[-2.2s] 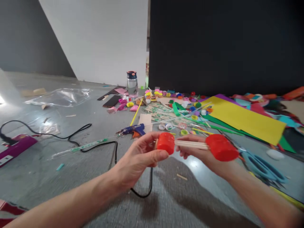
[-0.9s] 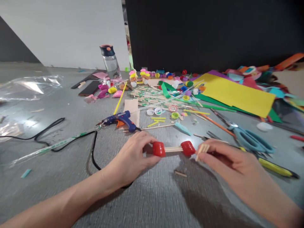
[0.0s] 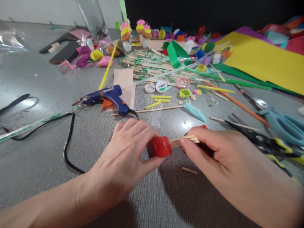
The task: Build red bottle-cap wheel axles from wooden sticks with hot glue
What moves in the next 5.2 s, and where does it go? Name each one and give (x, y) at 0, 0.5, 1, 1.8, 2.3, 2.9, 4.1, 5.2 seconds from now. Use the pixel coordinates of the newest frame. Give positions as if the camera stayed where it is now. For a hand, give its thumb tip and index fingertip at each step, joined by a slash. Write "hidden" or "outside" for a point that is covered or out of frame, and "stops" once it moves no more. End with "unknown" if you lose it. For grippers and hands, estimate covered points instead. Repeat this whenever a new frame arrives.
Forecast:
red bottle-cap wheel and stick assembly: (175, 143) (175, 143) (175, 143) (175, 143) (182, 139) (179, 143) (178, 144) (173, 143)
short bundle of wooden sticks: (185, 139) (183, 140) (179, 141) (175, 140) (173, 136) (169, 133) (167, 134) (170, 136)
left hand: (165, 155)/(157, 148) (165, 157)/(156, 149) (163, 156)/(157, 151) (165, 157)/(158, 147) (164, 154)/(160, 142) (159, 145)/(162, 135) (162, 149)/(165, 128) (161, 151)/(165, 138)
right hand: (183, 141)/(197, 162) (178, 141)/(193, 161) (173, 146)/(191, 163) (174, 142)/(173, 148) unknown

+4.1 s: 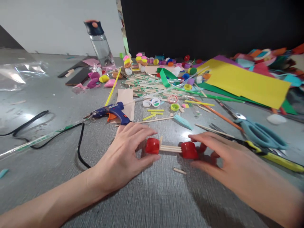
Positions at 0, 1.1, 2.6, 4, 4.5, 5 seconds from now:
red bottle-cap wheel and stick assembly: (171, 149) (166, 148) (168, 142) stops
short bundle of wooden sticks: (161, 141) (162, 141) (159, 133) stops
yellow and black pliers: (252, 149) (252, 149) (252, 149) (252, 149) (252, 149) (247, 142)
left hand: (157, 153)/(158, 135) (156, 155)/(159, 144) (150, 146)/(156, 134) (59, 71)/(58, 59) (75, 76)/(61, 65) (91, 87)/(92, 81)
right hand: (191, 158)/(188, 140) (163, 142)/(157, 145) (185, 147)/(182, 139) (245, 109)/(238, 109) (256, 167)/(263, 168) (277, 162)/(277, 164)

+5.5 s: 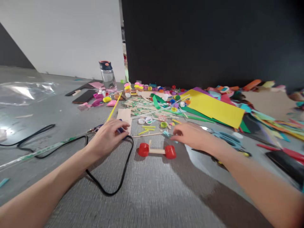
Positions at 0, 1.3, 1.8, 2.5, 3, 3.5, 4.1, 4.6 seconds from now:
light blue scrap: (167, 134) (152, 128) (152, 128) (152, 128) (152, 128) (152, 128) (152, 128) hidden
left hand: (129, 131)/(130, 128) (132, 135)/(133, 132) (134, 135)/(134, 133) (133, 136)/(134, 134) (135, 137)/(135, 135) (135, 137)/(135, 135) (135, 137)/(135, 135) (135, 134)/(136, 133)
right hand: (172, 137)/(177, 139) (170, 128)/(177, 131) (165, 130)/(172, 132) (170, 136)/(170, 136) (168, 130)/(166, 131) (182, 131)/(184, 134) (180, 134)/(182, 137) (147, 133)/(148, 133)

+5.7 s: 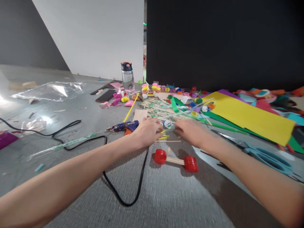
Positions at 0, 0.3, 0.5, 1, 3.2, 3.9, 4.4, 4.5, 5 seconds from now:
short yellow straw piece: (163, 132) (163, 132) (164, 131) (163, 129) (160, 134) (159, 135) (167, 127) (174, 137) (218, 188)
left hand: (162, 133)/(162, 133) (158, 135)/(159, 135) (159, 135)/(160, 135) (158, 135)/(158, 135) (156, 134)/(157, 137) (156, 133)/(157, 136) (160, 109)/(163, 104) (174, 126)/(176, 120) (217, 189)/(220, 195)
right hand: (173, 130)/(178, 131) (172, 134)/(174, 135) (171, 135)/(173, 136) (168, 132)/(168, 132) (170, 135)/(169, 139) (166, 135)/(166, 138) (176, 132)/(180, 137) (182, 139)/(185, 144) (223, 188)/(225, 201)

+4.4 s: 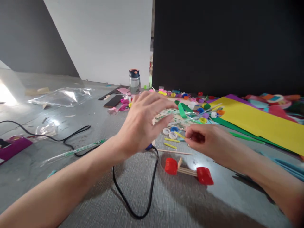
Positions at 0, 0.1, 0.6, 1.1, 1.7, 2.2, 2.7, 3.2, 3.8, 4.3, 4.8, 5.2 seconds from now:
short yellow straw piece: (180, 135) (189, 146) (233, 196) (211, 207) (211, 218) (207, 217) (210, 221) (173, 157) (171, 156) (154, 135) (175, 160) (175, 161)
long wooden stick: (170, 151) (170, 151) (170, 151) (170, 151) (170, 151) (170, 151) (170, 151) (170, 151) (170, 151) (168, 152) (211, 144) (200, 174)
left hand: (174, 118)/(178, 113) (190, 136)/(191, 130) (247, 211)/(251, 217) (216, 214)/(209, 211) (215, 225)/(213, 226) (212, 221)/(207, 220) outside (177, 156)/(177, 158) (173, 154)/(173, 157) (154, 132)/(156, 137) (177, 154)/(176, 165) (177, 156)/(178, 163)
right hand: (188, 140)/(192, 145) (196, 149)/(200, 154) (253, 209)/(256, 225) (222, 218)/outside (218, 221)/outside (220, 222)/outside (214, 225)/outside (220, 179)/(216, 186) (171, 143)/(176, 144) (178, 151)/(184, 153) (237, 167)/(229, 160) (237, 216)/(231, 211)

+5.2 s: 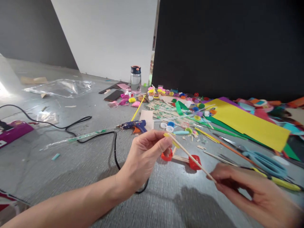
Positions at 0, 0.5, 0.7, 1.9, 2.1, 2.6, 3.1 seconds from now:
short yellow straw piece: (171, 141) (179, 152) (185, 160) (197, 181) (197, 182) (197, 182) hidden
long wooden stick: (191, 157) (194, 161) (198, 163) (203, 179) (203, 179) (205, 181) (205, 183)
left hand: (173, 137)/(174, 142) (181, 146)/(181, 152) (186, 154)/(185, 161) (199, 180)/(205, 179) (198, 181)/(203, 181) (195, 181)/(198, 187) (195, 177)/(191, 186)
right hand: (217, 188)/(213, 185) (224, 182)/(215, 180) (217, 183)/(209, 166) (206, 190)/(201, 191) (206, 190)/(204, 195) (215, 191)/(203, 189) (214, 193)/(212, 201)

